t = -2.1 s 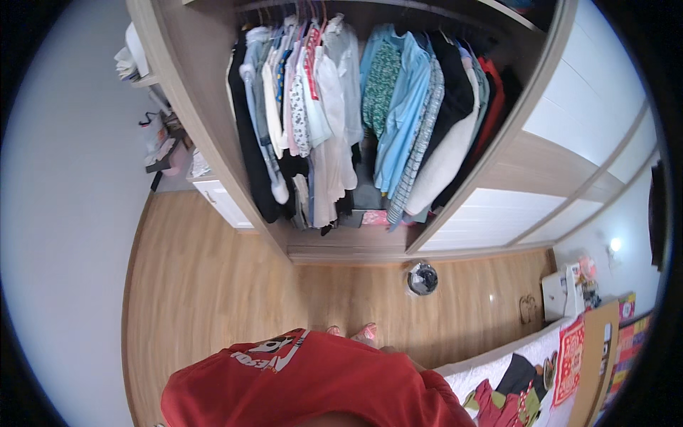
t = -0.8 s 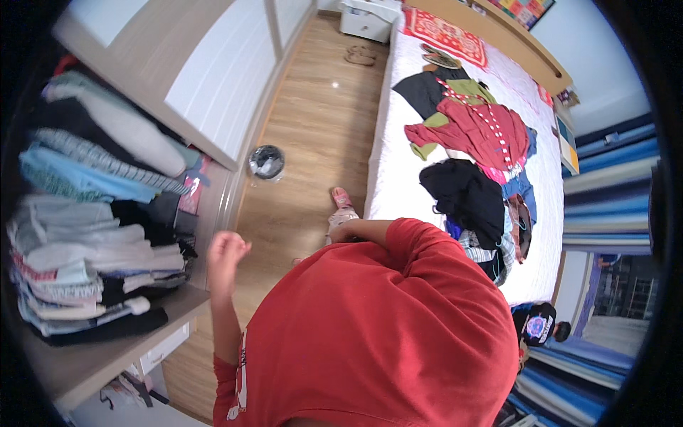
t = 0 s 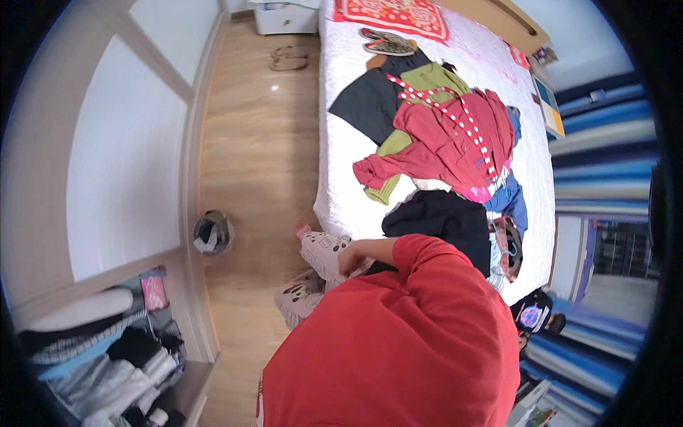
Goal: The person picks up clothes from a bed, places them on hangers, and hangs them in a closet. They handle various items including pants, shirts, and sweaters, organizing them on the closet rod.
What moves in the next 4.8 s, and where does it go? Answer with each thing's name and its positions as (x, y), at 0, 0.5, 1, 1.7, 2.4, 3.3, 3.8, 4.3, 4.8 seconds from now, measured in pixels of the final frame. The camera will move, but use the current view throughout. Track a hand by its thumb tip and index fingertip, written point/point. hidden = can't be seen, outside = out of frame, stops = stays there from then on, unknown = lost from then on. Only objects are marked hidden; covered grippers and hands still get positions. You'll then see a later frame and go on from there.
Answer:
red jacket with polka-dot scarf on blue hanger: (454, 141) (449, 142) (453, 139) (443, 145) (272, 226) (290, 203) (263, 212) (247, 268) (242, 292)
left hand: (309, 325)/(308, 327) (301, 277)/(301, 277) (315, 283)/(313, 282) (289, 264)/(287, 262) (209, 363)/(174, 377) (190, 345)/(189, 346) (153, 318)/(151, 307) (242, 386)/(227, 386) (196, 377)/(188, 368)
right hand: (345, 274)/(350, 274) (464, 179)/(464, 177) (485, 170)/(485, 170) (483, 154)/(481, 137) (341, 174)/(301, 136) (292, 202)/(265, 181) (286, 196)/(262, 173) (288, 249)/(263, 239) (265, 243)/(235, 221)

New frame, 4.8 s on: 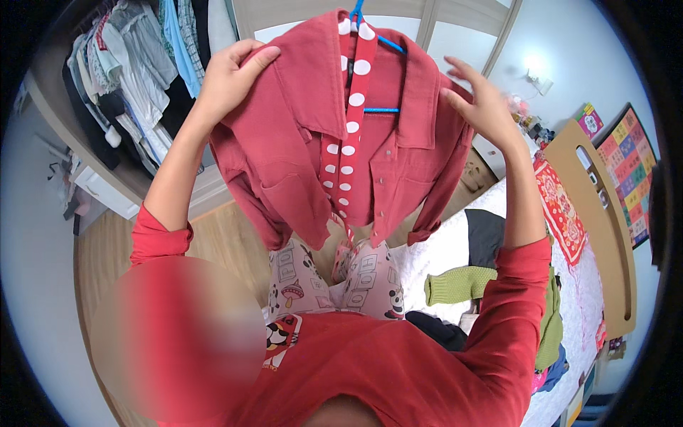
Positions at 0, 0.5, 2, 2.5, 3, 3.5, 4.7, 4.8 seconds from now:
red jacket with polka-dot scarf on blue hanger: (341, 133) (307, 117) (231, 14) (170, 19) (148, 46) (175, 27) (145, 37) (147, 36)
left hand: (273, 54)/(271, 59) (260, 67)/(240, 63) (173, 16)/(160, 8) (136, 16)/(134, 8) (149, 32)/(152, 29) (162, 26)/(163, 23) (146, 35)/(146, 29) (148, 34)/(147, 27)
right hand: (445, 85)/(449, 62) (373, 55)/(385, 63) outside outside (199, 6)/outside (218, 7)/(215, 12) (160, 20)/(165, 24) (165, 18)/(169, 24)

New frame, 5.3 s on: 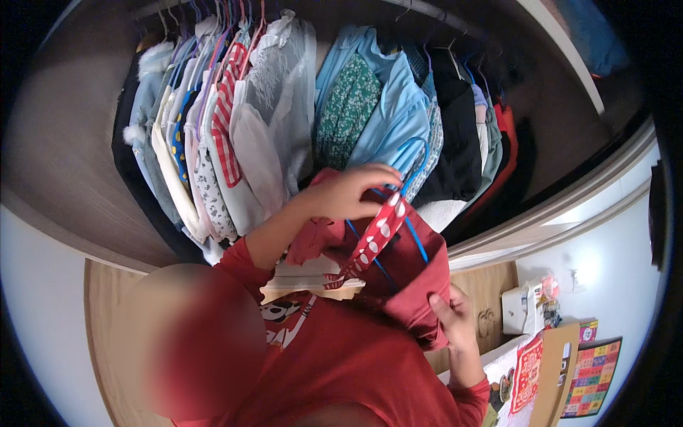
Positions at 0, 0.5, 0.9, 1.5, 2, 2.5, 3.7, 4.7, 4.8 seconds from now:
red jacket with polka-dot scarf on blue hanger: (384, 254) (344, 156) (325, 146) (329, 168) (291, 135) (326, 167) (349, 158) (322, 173) (323, 175)
light blue shirt: (393, 117) (393, 117) (393, 117) (394, 131) (378, 172) (384, 147) (418, 119) (423, 129) (423, 129)
left hand: (379, 193)/(391, 178) (289, 139)/(283, 130) (275, 144)/(267, 134) (369, 81)/(345, 56) (331, 94)/(350, 70) (332, 163)/(334, 161) (404, 96)/(380, 61) (368, 91)/(376, 105) (368, 92)/(376, 101)
right hand: (426, 300)/(422, 292) (404, 140)/(394, 132) (356, 78)/(355, 81) (392, 98)/(406, 87) (389, 119)/(391, 107) (395, 118)/(395, 112) (407, 158)/(405, 141) (409, 360)/(407, 355) (411, 354)/(409, 348)

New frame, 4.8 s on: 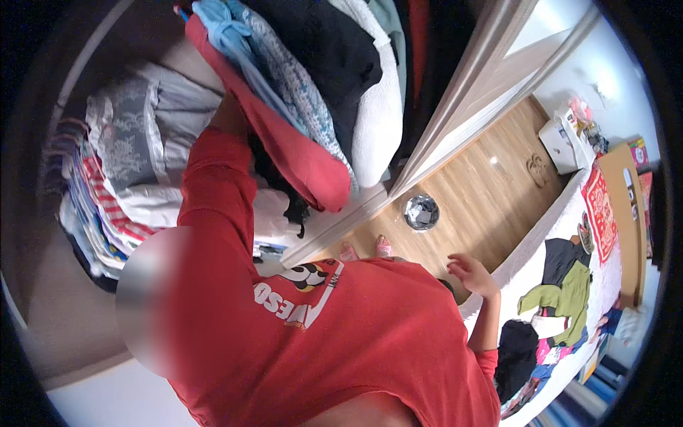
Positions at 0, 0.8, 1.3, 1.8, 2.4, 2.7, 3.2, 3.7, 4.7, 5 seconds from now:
red jacket with polka-dot scarf on blue hanger: (280, 133) (302, 83) (311, 84) (317, 117) (282, 130) (282, 160) (257, 128) (275, 150) stops
left hand: (231, 50)/(248, 48) (287, 176)/(288, 171) (329, 220)/(330, 215) (338, 272)/(338, 270) (321, 200)/(301, 178) (276, 206)/(275, 190) (264, 153)/(258, 144) (314, 198)/(308, 198) (457, 309)/(454, 309) (465, 306)/(464, 304)
right hand: (453, 267)/(450, 259) (302, 121)/(320, 118) (296, 123)/(304, 108) (403, 274)/(406, 273) (439, 327)/(443, 327) (459, 320)/(456, 322) (433, 311)/(436, 311) (438, 320)/(439, 321) (526, 301)/(523, 302) (555, 325)/(556, 331)

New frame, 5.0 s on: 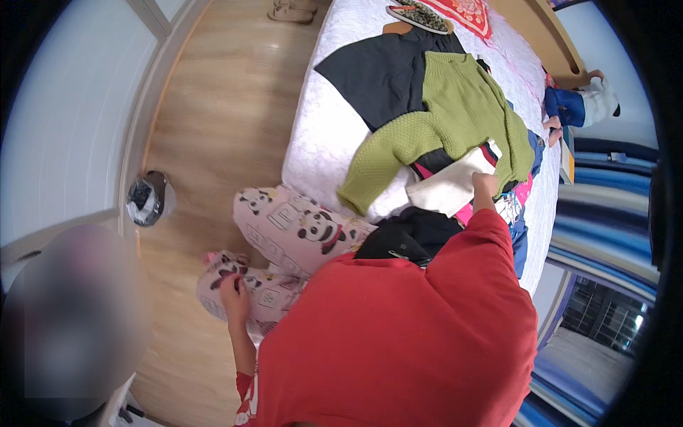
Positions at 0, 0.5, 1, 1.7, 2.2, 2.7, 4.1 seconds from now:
green knit sweater on blue hanger: (464, 112) (464, 112) (460, 113) (461, 31) (148, 271) (147, 309) (109, 297)
white garment with red and navy striped cuff: (454, 184) (443, 179) (398, 198) stops
left hand: (243, 281)/(242, 277) (260, 292)/(259, 289) (262, 291)/(260, 288) (160, 326)/(152, 317) unknown
right hand: (473, 168)/(483, 174) (466, 171)/(461, 165) (516, 168)/(513, 167) unknown

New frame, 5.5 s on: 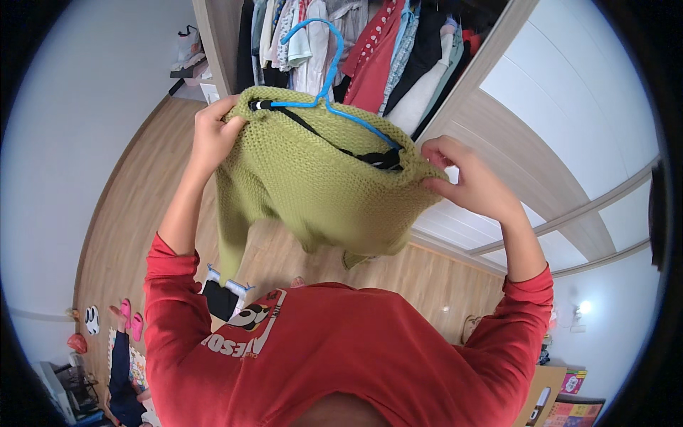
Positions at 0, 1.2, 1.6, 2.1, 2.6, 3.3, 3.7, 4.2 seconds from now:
green knit sweater on blue hanger: (320, 176) (332, 79) (327, 84) (349, 132) (350, 40) (354, 30) (352, 30) (372, 32)
left hand: (240, 114)/(243, 98) (268, 51)/(271, 42) (295, 62)/(305, 54) (334, 107)/(339, 99) (344, 53)/(342, 55) (352, 41)/(351, 45) (367, 30)/(372, 35) (414, 25)/(419, 27)
right hand: (430, 183)/(430, 157) (396, 89)/(404, 82) (379, 109)/(382, 97) (364, 133)/(376, 119) (371, 39)/(378, 31) (369, 6)/(376, 7) (325, 35)/(343, 36) (376, 31)/(385, 27)

